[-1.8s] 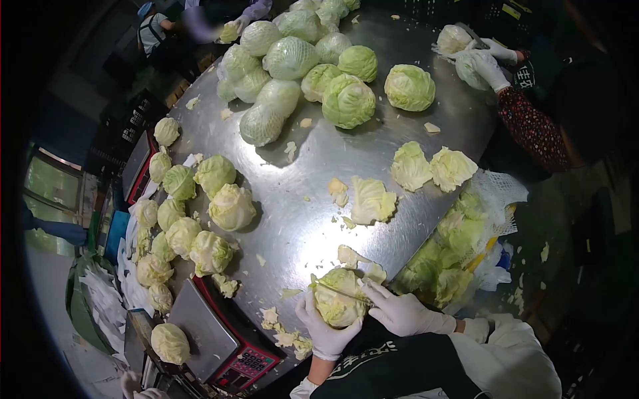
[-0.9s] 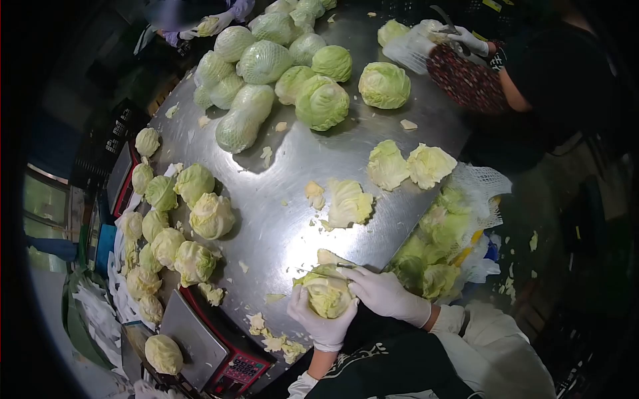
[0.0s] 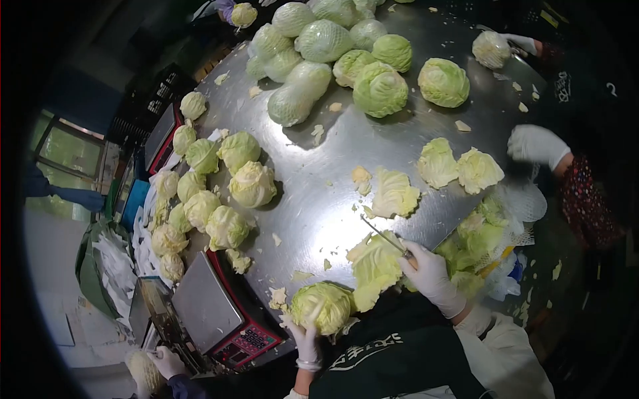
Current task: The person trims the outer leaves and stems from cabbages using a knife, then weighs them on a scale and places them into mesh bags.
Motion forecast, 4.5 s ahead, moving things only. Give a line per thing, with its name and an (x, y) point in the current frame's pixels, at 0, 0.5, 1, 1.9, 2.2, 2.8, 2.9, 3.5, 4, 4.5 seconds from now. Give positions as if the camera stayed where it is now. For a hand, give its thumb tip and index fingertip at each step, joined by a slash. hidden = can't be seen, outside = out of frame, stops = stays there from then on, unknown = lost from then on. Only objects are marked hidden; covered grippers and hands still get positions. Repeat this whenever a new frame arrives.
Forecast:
curved trimming knife: (389, 240) (329, 277) (340, 277) (422, 241) (404, 175) (367, 150) (374, 175) (339, 224) (358, 281) (355, 276)
pale green cabbage: (321, 308) (348, 300) (317, 312) (172, 244) (187, 244) stops
green leafy cabbage: (379, 90) (379, 90) (379, 90) (379, 90) (379, 90) (361, 124) (351, 153) (309, 242) (331, 295) (329, 290)
left hand: (317, 315)/(294, 301) (367, 316)/(347, 285) (315, 320)/(295, 292) (147, 254)/(161, 238) (156, 247)/(168, 238) (172, 205)/(189, 199) (198, 185)/(213, 179) (287, 245)/(284, 231) (347, 312)/(305, 288) (338, 302)/(306, 282)
right hand: (402, 259)/(405, 240) (357, 296)/(360, 275) (353, 292)/(356, 278) (422, 248)/(423, 235) (400, 179)/(398, 166) (368, 158)/(354, 143) (372, 187)/(362, 170) (337, 255)/(338, 240) (372, 299)/(373, 279) (365, 292)/(370, 283)

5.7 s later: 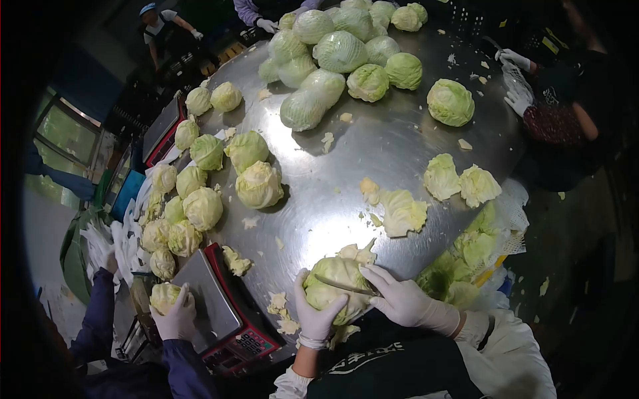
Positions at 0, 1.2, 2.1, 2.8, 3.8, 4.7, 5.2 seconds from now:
curved trimming knife: (357, 289) hidden (359, 269) (377, 243) (363, 292) (346, 250) (363, 222)
green leafy cabbage: (336, 288) (337, 293) (355, 293) (315, 302) (332, 295) (344, 261) (343, 285)
light green outer leaf: hidden (401, 220) (424, 205) stops
left hand: (346, 297)/(311, 271) (354, 307)/(315, 279) (374, 310)/(343, 271) (320, 322)/(287, 287) (309, 314)/(327, 300) (363, 273)/(324, 251) (357, 308)/(321, 279)
right hand: (371, 301)/(367, 268) (386, 274)/(392, 237) (369, 291)/(364, 271) (387, 275)/(388, 242) (355, 309)/(353, 271) (366, 257)/(358, 237) (381, 236)/(377, 223)

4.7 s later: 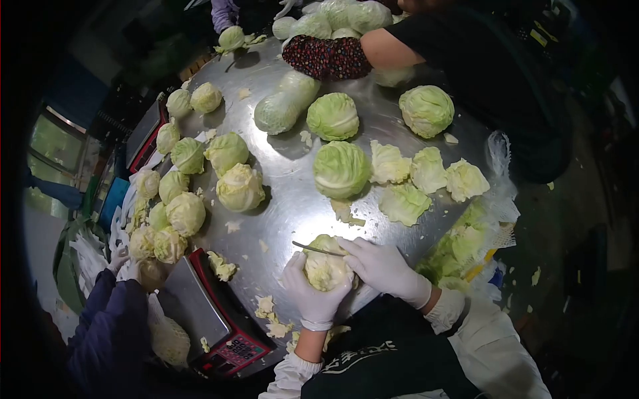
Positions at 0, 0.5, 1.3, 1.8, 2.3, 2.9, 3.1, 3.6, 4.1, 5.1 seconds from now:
curved trimming knife: (329, 252) (346, 222) (369, 226) (381, 228) (332, 306) (339, 266) (416, 243) (371, 274) (392, 252) (448, 220)
green leafy cabbage: (327, 264) (327, 287) (327, 300) (324, 309) (323, 308) (305, 312) (295, 311) (324, 298) (221, 235) (196, 186)
green outer leaf: hidden hidden hidden hidden hidden (344, 270) (384, 309) stops
left hand: (348, 275)/(307, 254) (344, 311)/(305, 283) (349, 321)/(309, 295) (342, 337)/(312, 302) (343, 331)/(309, 296) (317, 333)/(280, 299) (266, 323)/(283, 298) (287, 307)/(317, 282) (189, 251)/(214, 223) (358, 177)/(321, 150)
right hand: (350, 259)/(341, 238) (365, 236)/(361, 222) (406, 262)/(413, 225) (384, 254)/(390, 239) (353, 313)/(346, 301) (348, 280)/(352, 274) (418, 249)/(419, 245) (375, 296)/(373, 269) (392, 278)/(394, 265) (447, 249)/(451, 226)

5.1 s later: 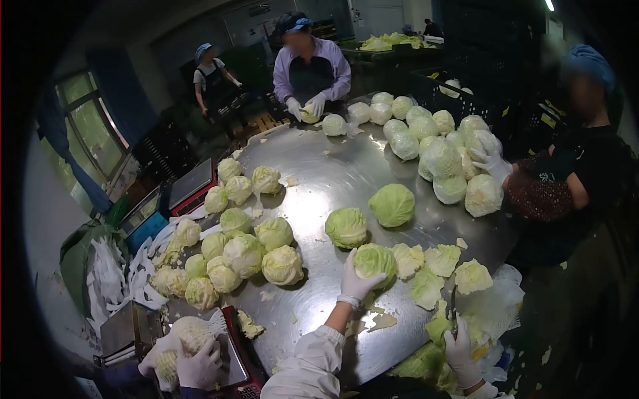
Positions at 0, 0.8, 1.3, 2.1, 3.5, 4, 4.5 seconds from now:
curved trimming knife: (452, 309) (390, 338) (375, 342) (384, 318) (359, 346) (362, 325) (407, 314)
round green cabbage: (374, 265) (353, 357) (360, 353) (372, 347) (348, 363) (341, 360) (305, 368)
bunch of peeled green leaves: hidden hidden hidden hidden (363, 318) (362, 321) (399, 322)
left hand: (384, 274)/(357, 249) (361, 379)/(331, 348) (377, 367)/(348, 342) (388, 360)/(361, 342) (342, 361)/(329, 357) (367, 375)/(334, 348) (295, 368)/(304, 350)
right hand: (450, 332)/(455, 314) (408, 355)/(405, 336) (386, 355)/(384, 334) (396, 334)/(397, 323) (366, 365)/(371, 341) (364, 346)/(371, 321) (408, 335)/(414, 310)

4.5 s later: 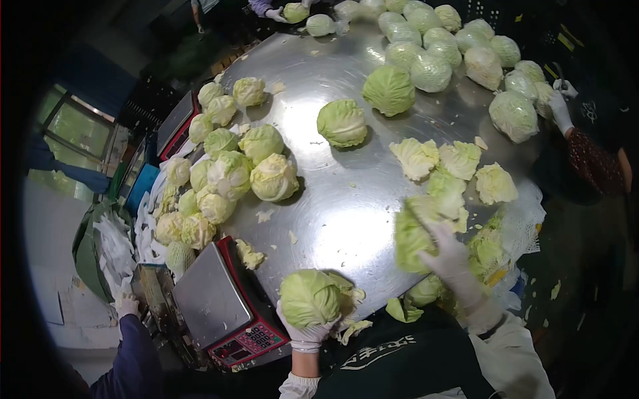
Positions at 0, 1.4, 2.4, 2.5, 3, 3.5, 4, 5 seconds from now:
curved trimming knife: (423, 225) (422, 236) (420, 231) (411, 240) (389, 269) (379, 242) (384, 230) (356, 257)
round green cabbage: (310, 299) (172, 211) (196, 227) stops
green white-ribbed cabbage: (341, 123) (341, 123) (350, 204) (355, 231) (366, 263) (367, 259) (362, 271) (356, 273)
left hand: (295, 303)/(306, 278) (191, 184)/(158, 188) (359, 210)/(323, 188) (369, 239)/(334, 216) (381, 276)/(346, 245) (383, 267)/(353, 242) (373, 291)/(341, 264) (366, 290)/(331, 271)
right hand: (425, 252)/(431, 220) (431, 256)/(431, 236) (429, 254)/(433, 238) (421, 261)/(424, 247) (405, 297)/(406, 270) (399, 263)/(390, 239) (401, 245)/(390, 229) (373, 291)/(375, 244)

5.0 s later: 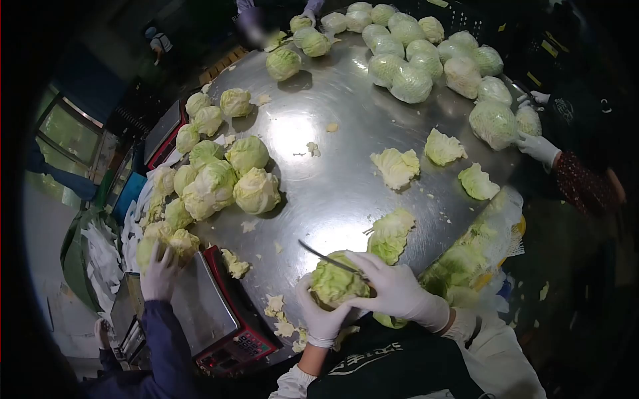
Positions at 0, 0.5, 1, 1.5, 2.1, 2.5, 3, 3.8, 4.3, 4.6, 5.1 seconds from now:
curved trimming knife: (337, 263) (402, 204) (385, 218) (454, 229) (406, 233) (391, 128) (403, 177) (449, 249) (435, 253) (409, 236) (381, 254)
green white-ribbed cabbage: (339, 280) (334, 283) (308, 284) (277, 261) (168, 224) (169, 211) stops
small green cabbage: hidden hidden hidden hidden (545, 31) (545, 31) (545, 31) (545, 31) (342, 120) (368, 181) (383, 230)
yellowish loose cabbage leaf: (395, 167) (395, 167) (395, 167) (395, 167) (395, 167) (391, 167) (410, 200) hidden hidden hidden hidden
pale green loose cabbage leaf: (444, 148) (444, 148) (444, 148) (444, 148) (444, 148) (444, 148) (455, 165) hidden hidden hidden hidden
left hand: (349, 297)/(315, 278) (345, 307)/(314, 277) (286, 285)/(301, 269) (245, 265)/(272, 247) (151, 218)/(161, 220) (166, 187)/(163, 190) (362, 247)/(347, 216) (338, 259)/(317, 240) (353, 154)/(311, 129) (336, 201)/(346, 200) (363, 286)/(325, 251)
right hand: (356, 297)/(356, 250) (402, 233)/(410, 210) (388, 241)/(393, 222) (455, 236)/(456, 221) (414, 253)/(414, 241) (404, 154)/(403, 136) (421, 190)/(415, 174) (451, 260)/(452, 243) (435, 266)/(436, 251) (409, 267)/(415, 232) (381, 278)/(382, 263)

